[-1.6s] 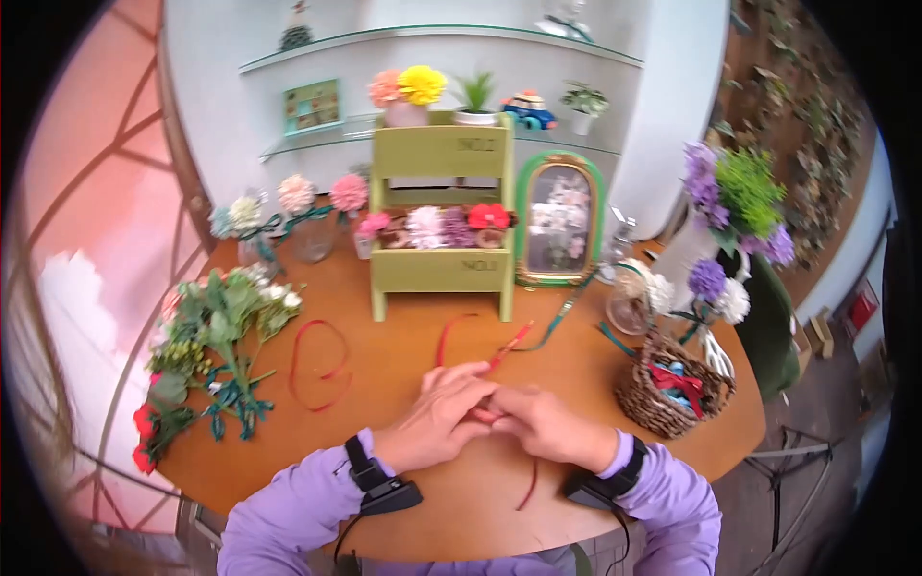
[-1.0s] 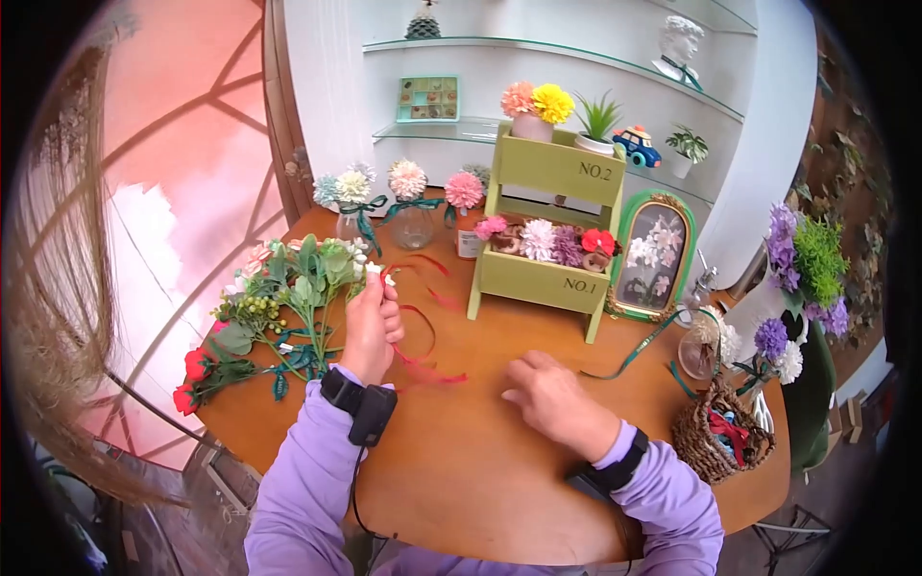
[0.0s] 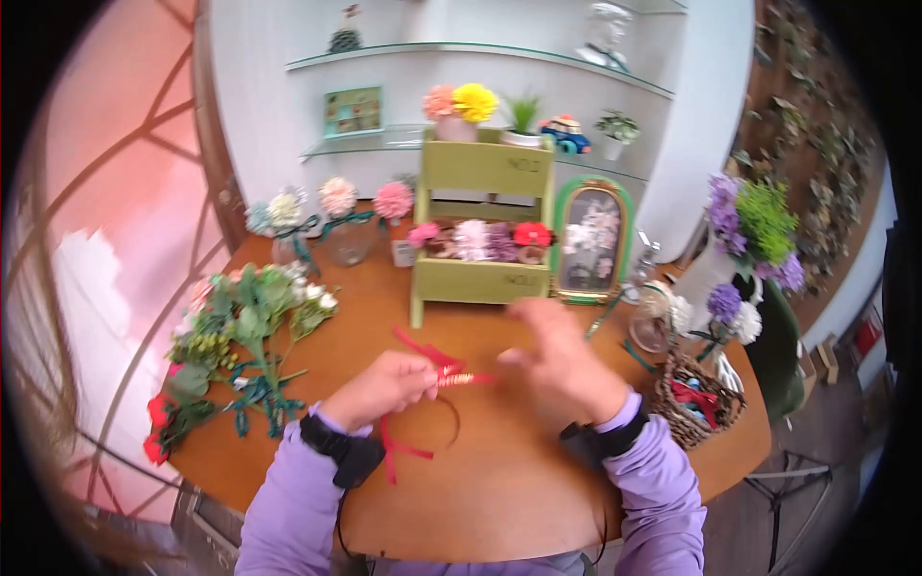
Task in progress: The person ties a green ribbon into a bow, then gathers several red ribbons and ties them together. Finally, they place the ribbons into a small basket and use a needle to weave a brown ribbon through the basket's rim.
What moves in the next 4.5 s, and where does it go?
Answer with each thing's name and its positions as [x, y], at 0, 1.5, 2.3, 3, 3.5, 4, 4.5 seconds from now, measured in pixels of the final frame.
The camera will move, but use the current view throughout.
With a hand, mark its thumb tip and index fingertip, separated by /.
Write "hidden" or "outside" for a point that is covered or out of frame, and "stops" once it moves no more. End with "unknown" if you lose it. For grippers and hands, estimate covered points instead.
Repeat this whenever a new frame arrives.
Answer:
red ribbons with gold lettering: [439, 379] [501, 395] [462, 367] [534, 404] [732, 366] [767, 351] [726, 386]
thin red ribbon: [449, 415] [567, 412] [490, 396] [557, 402] [742, 368] [770, 355] hidden
dark green ribbon: [601, 320] [616, 324] [487, 370] [508, 403] [702, 387] [741, 376] hidden
left hand: [438, 377]/[432, 399] [468, 409]/[467, 422] [441, 358]/[453, 380] [482, 400]/[474, 418] [620, 412]/[616, 410] [591, 410]/[584, 417] [591, 411]/[583, 421]
right hand: [507, 357]/[516, 313] [673, 281]/[663, 285] [490, 379]/[476, 362] [572, 399]/[573, 416] [782, 304]/[765, 312] [808, 282]/[798, 291] [682, 396]/[680, 393]

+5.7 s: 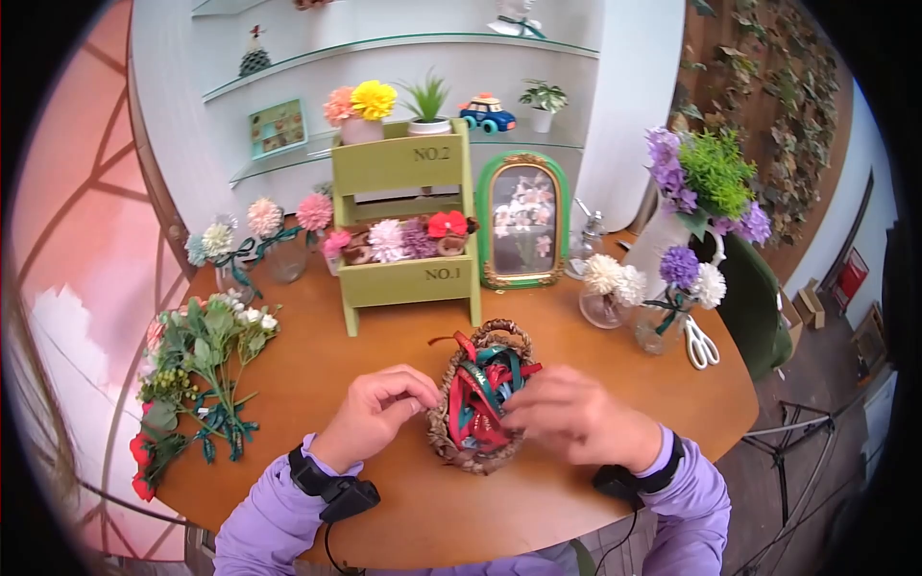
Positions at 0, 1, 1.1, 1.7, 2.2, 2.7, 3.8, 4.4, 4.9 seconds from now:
red ribbons with gold lettering: [473, 386] [562, 352] [565, 355] [517, 386] stops
dark green ribbon: [498, 370] [565, 305] [572, 315] [547, 337] stops
small wicker basket: [483, 399] [481, 400] [481, 402] [473, 393] [463, 385] [457, 382] stops
brown ribbon: hidden hidden hidden hidden [474, 441] [474, 477] [474, 466] [481, 475] [478, 451]
left hand: [419, 406]/[431, 409] [427, 452]/[449, 442] [426, 456]/[448, 443] [440, 462]/[449, 448] [448, 452]/[453, 433] [439, 446]/[447, 428] [456, 451]/[458, 430] [436, 429]/[442, 403] [444, 433]/[442, 429]
right hand: [538, 437]/[515, 426] [609, 280]/[604, 278] [594, 306]/[595, 301] [488, 459]/[484, 434] [488, 449]/[489, 439] [513, 454]/[506, 416] [507, 494]/[498, 482] [473, 438]/[471, 416] [460, 404]/[460, 404]

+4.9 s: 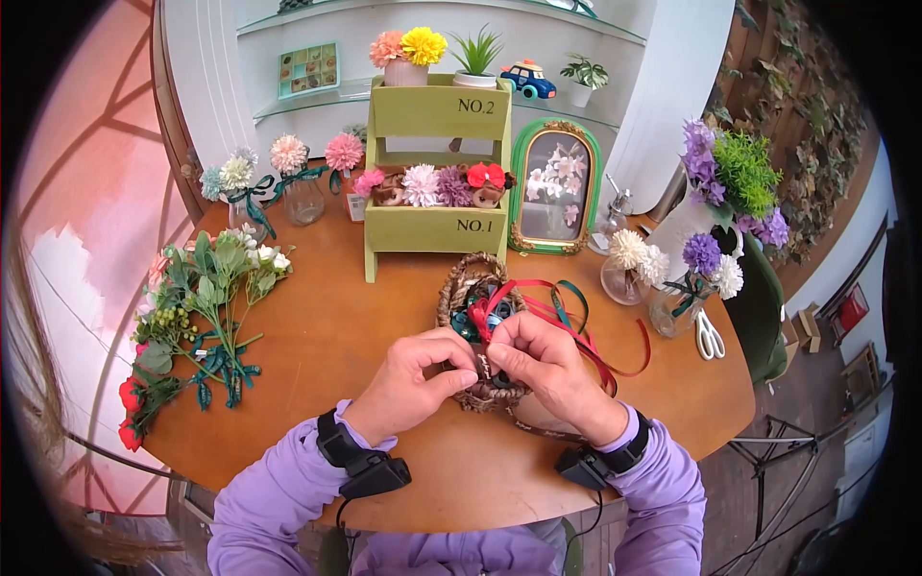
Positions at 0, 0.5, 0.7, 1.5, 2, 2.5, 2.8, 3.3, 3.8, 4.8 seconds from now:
brown ribbon: [507, 406] [512, 405] [516, 408] [487, 383] [486, 424] [486, 459] [471, 444] [487, 424] [501, 407] [530, 331]
left hand: [472, 384]/[470, 380] [476, 379]/[470, 376] [463, 368]/[456, 361] [459, 394]/[473, 385] [452, 466]/[442, 455] [474, 402]/[493, 374] [469, 369]/[470, 359] [465, 352]/[465, 350] [441, 337]/[440, 330] [397, 321]/[402, 323]
right hand: [495, 354]/[493, 354] [491, 373]/[490, 367] [495, 364]/[493, 363] [518, 406]/[494, 364] [517, 400]/[502, 361] [521, 408]/[507, 363] [527, 400]/[528, 369] [506, 384]/[512, 363] [524, 348]/[520, 342] [624, 286]/[623, 282]

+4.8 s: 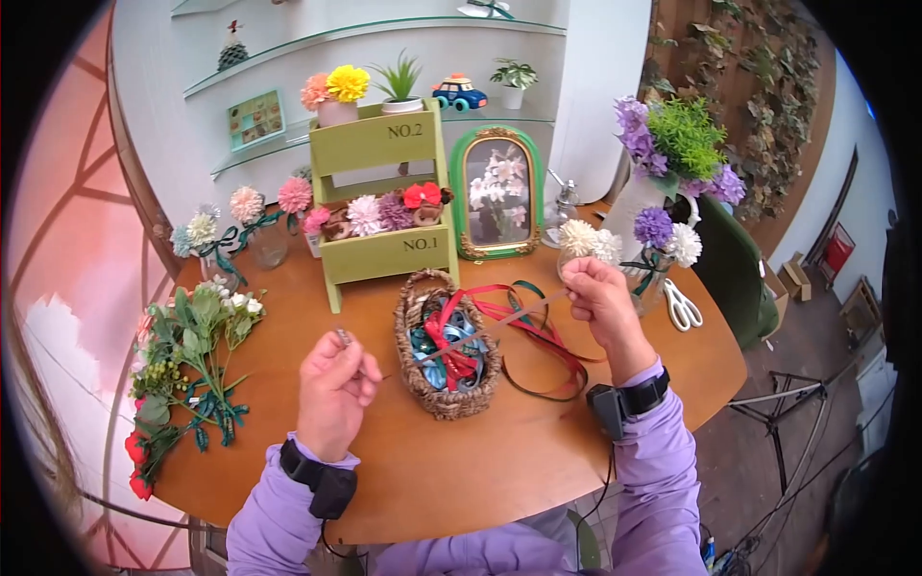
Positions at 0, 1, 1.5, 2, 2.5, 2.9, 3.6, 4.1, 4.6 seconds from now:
brown ribbon: [475, 334] [464, 394] [506, 401] [488, 442] [498, 446] [495, 448] stops
left hand: [349, 343]/[354, 345] [412, 399]/[414, 394] [409, 386]/[411, 382] [453, 399]/[453, 397] [454, 395]/[450, 397] [453, 385]/[449, 389] [459, 380]/[462, 378] [444, 390]/[456, 389] [432, 412]/[448, 401]
right hand: [569, 275]/[568, 271] [454, 418]/[442, 384] [500, 383]/[505, 385] [468, 405]/[468, 390] [467, 408]/[469, 409] [475, 417]/[485, 427] stops

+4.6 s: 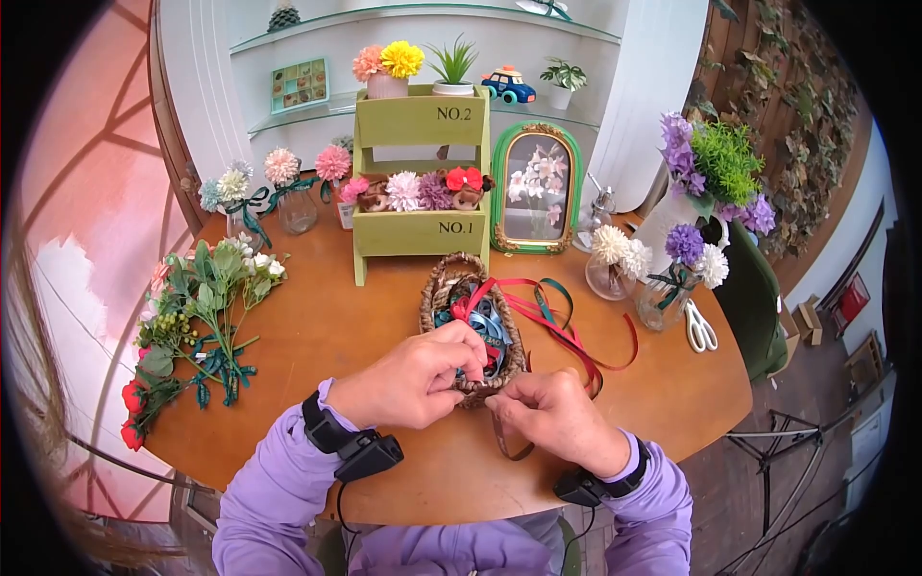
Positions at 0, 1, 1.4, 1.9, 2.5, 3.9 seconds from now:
brown ribbon: [506, 439] [508, 441] [508, 442] [510, 440] [542, 413] [543, 412]
left hand: [452, 395]/[471, 386] [464, 393]/[472, 382] [462, 389]/[469, 376] [455, 391]/[477, 366] [453, 393]/[468, 371] [453, 397]/[480, 399]
right hand: [495, 402]/[504, 414] [496, 401]/[505, 413] [495, 403]/[505, 414] [502, 401]/[509, 412] [515, 373]/[511, 376] [486, 373]/[497, 388]

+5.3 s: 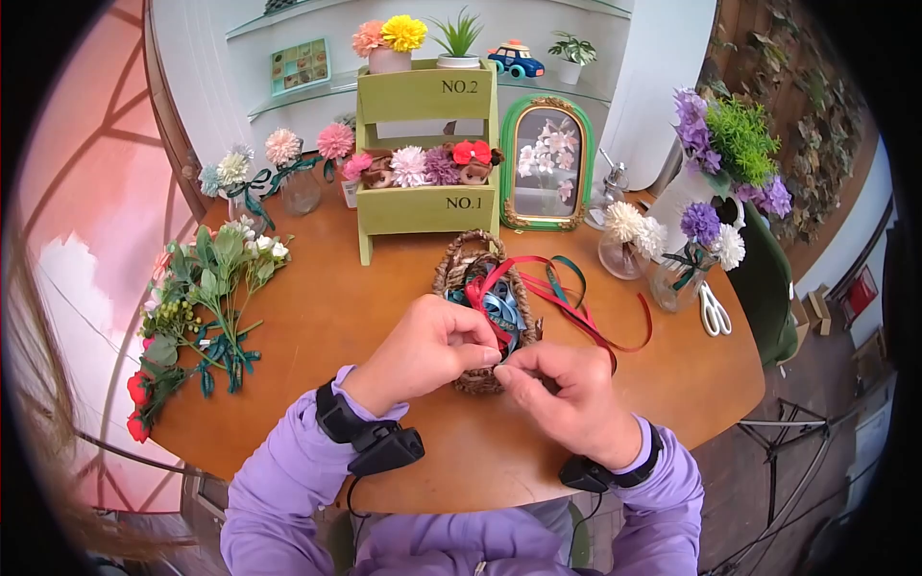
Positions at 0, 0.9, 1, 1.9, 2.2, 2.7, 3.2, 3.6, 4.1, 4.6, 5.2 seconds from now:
small wicker basket: [484, 310] [482, 312] [483, 312] [486, 310] [490, 311] [492, 316] [500, 320] [505, 322] [503, 329] stops
brown ribbon: [513, 367] [550, 384] [550, 384] [552, 383] [545, 382] [492, 444] [499, 449] [502, 451] [495, 454] stops
left hand: [492, 356]/[494, 357] [491, 365]/[491, 363] [493, 368]/[492, 367] [486, 382]/[491, 375] [478, 382]/[483, 369] [480, 377]/[491, 367] [484, 379]/[489, 371] [482, 379]/[491, 366] [478, 379]/[486, 365] [506, 369]/[515, 362] [467, 383]/[476, 355]
right hand: [510, 377]/[508, 375] [485, 433]/[464, 372] [477, 424]/[459, 378] [469, 426]/[468, 405] [470, 439]/[471, 414] [498, 355]/[488, 349] [491, 361]/[481, 353] [497, 360]/[483, 353] [494, 399]/[490, 345] [546, 372]/[539, 336] [500, 377]/[487, 368]

